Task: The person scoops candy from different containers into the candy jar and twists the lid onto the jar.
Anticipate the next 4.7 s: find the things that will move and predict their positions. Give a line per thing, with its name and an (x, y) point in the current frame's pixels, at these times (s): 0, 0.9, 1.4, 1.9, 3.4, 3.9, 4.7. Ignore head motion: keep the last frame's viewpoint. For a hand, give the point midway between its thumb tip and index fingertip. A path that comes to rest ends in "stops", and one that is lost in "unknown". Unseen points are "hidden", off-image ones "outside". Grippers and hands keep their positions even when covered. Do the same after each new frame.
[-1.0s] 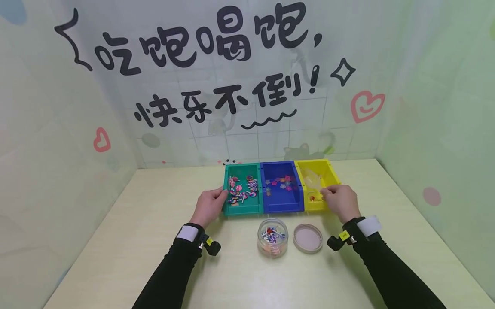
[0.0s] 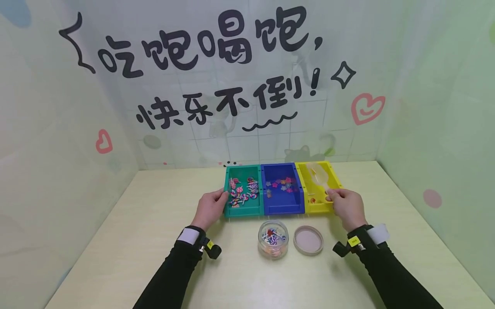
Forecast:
translucent plastic scoop: (319, 176) (323, 166) (319, 159) (317, 161) (306, 206) (305, 204) (300, 190)
left hand: (225, 188) (218, 181) (229, 188) (255, 214) (268, 233) (268, 233) (263, 223)
right hand: (321, 190) (332, 175) (337, 170) (340, 168) (327, 193) (328, 192) (324, 188)

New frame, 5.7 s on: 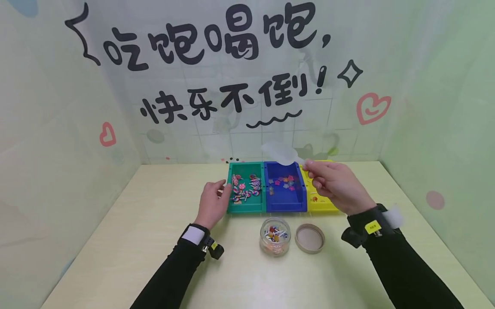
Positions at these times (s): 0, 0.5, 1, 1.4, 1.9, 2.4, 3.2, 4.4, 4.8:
translucent plastic scoop: (282, 154) (259, 189) (247, 195) (245, 186) (250, 181) (247, 182) (244, 185) (246, 178) (253, 179)
right hand: (299, 168) (268, 183) (255, 190) (249, 187) (252, 187) (250, 190) (247, 191) (251, 186) (261, 188)

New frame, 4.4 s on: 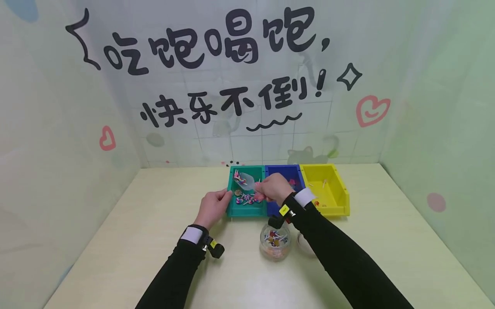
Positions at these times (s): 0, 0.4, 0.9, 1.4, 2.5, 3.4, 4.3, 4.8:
translucent plastic scoop: (247, 181) (254, 182) (261, 175) (272, 174) (313, 174) (314, 193) (307, 204) (307, 203)
scoopful of colorful lollipop candies: (240, 179) (244, 177) (249, 170) (256, 172) (294, 176) (298, 204) hidden hidden
left hand: (229, 188) (228, 188) (228, 189) (221, 184) (257, 211) (272, 234) stops
right hand: (252, 189) (262, 190) (275, 183) (289, 177) (336, 169) (331, 179) (321, 184) (323, 183)

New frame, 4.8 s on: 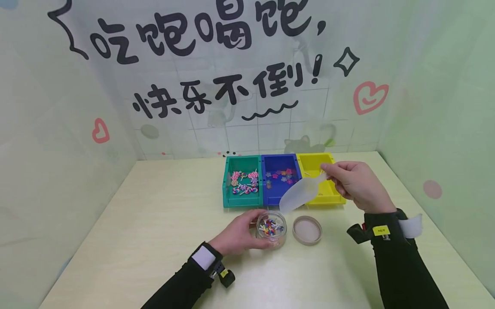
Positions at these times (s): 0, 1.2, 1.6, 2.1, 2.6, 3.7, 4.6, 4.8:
translucent plastic scoop: (302, 193) (317, 162) (325, 169) (324, 187) stops
round pale pink jar lid: (307, 230) (307, 230) (307, 230) (307, 230) (307, 230) (306, 230) (313, 206) (311, 203)
right hand: (318, 173) (336, 165) (336, 176) (331, 194) (342, 197) (301, 226) (310, 201) (306, 199)

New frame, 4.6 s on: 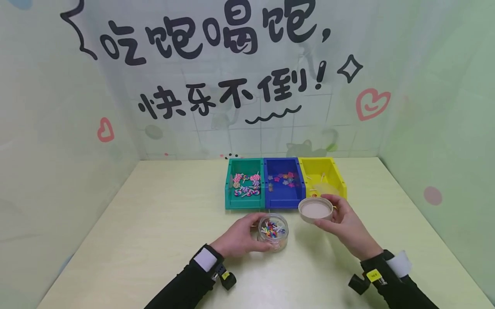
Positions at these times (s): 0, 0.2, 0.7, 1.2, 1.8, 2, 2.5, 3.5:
round pale pink jar lid: (316, 209) (314, 206) (284, 209) (273, 224) stops
right hand: (312, 205) (308, 202) (279, 210) (268, 230) stops

